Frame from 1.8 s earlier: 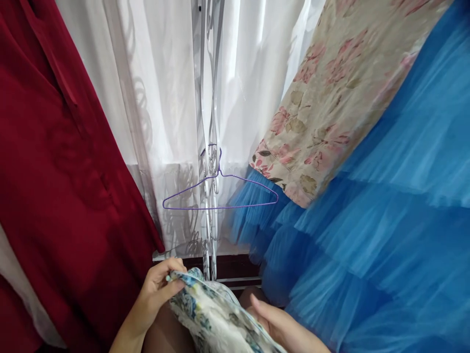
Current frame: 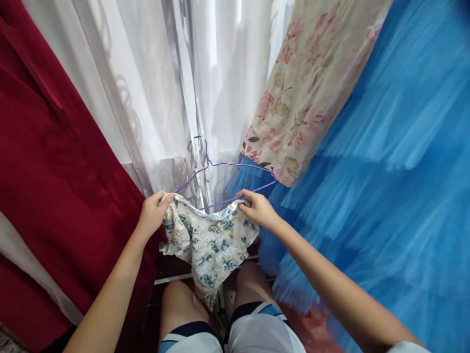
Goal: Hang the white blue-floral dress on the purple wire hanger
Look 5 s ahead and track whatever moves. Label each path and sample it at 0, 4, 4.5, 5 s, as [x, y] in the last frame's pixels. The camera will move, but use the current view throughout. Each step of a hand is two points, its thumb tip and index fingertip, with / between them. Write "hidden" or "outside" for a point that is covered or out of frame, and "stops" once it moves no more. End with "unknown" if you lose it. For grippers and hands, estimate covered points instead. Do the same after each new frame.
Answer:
white blue-floral dress: [211, 245] hidden [210, 227] [207, 221]

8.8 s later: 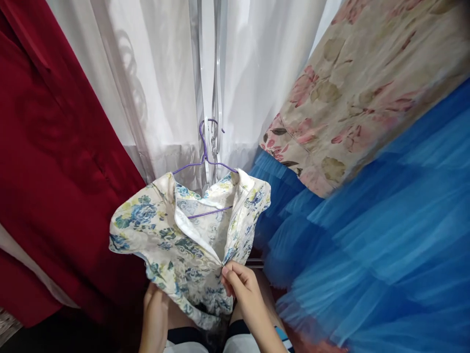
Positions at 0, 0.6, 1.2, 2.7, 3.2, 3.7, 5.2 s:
white blue-floral dress: [197, 260] [195, 251] [192, 239] [193, 256] [220, 298] [228, 295] [209, 250]
left hand: [166, 276]/[165, 270] [212, 272]/[214, 264] [210, 276]/[209, 283] [121, 206]/[127, 211] [198, 251]/[201, 251] [264, 350]/[271, 311] [155, 258]/[159, 258]
right hand: [223, 265]/[226, 286] [209, 269]/[209, 288] [209, 183]/[201, 193] [199, 252]/[196, 268] [238, 264]/[243, 282] [251, 277]/[239, 280] [237, 177]/[245, 181]

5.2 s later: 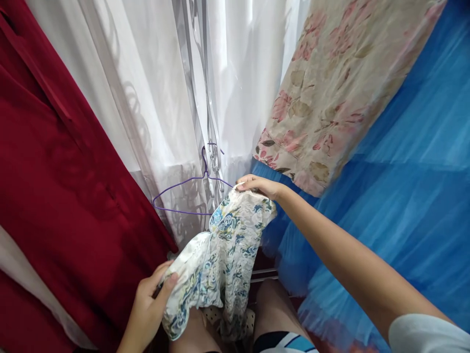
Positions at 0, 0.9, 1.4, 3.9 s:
white blue-floral dress: [224, 260] [221, 252] [228, 259] [227, 271]
left hand: [176, 275]/[179, 276] [178, 183]/[174, 182] [159, 216]/[161, 216] [218, 280]/[216, 269]
right hand: [239, 191]/[246, 193] [248, 190]/[237, 190] [283, 202]/[271, 211] [263, 295]/[258, 308]

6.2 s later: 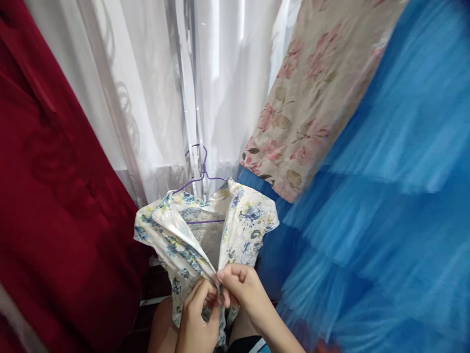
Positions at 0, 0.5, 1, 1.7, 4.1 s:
white blue-floral dress: [206, 257] [203, 252] [209, 259] [209, 258] [212, 310]
left hand: [221, 292]/[222, 308] [221, 297]/[226, 299] [209, 198]/[211, 199] [137, 226]/[139, 231] [161, 279]/[158, 285]
right hand: [219, 273]/[223, 294] [218, 185]/[215, 196] [215, 200]/[218, 208] [216, 253]/[221, 263] [258, 289]/[271, 303]

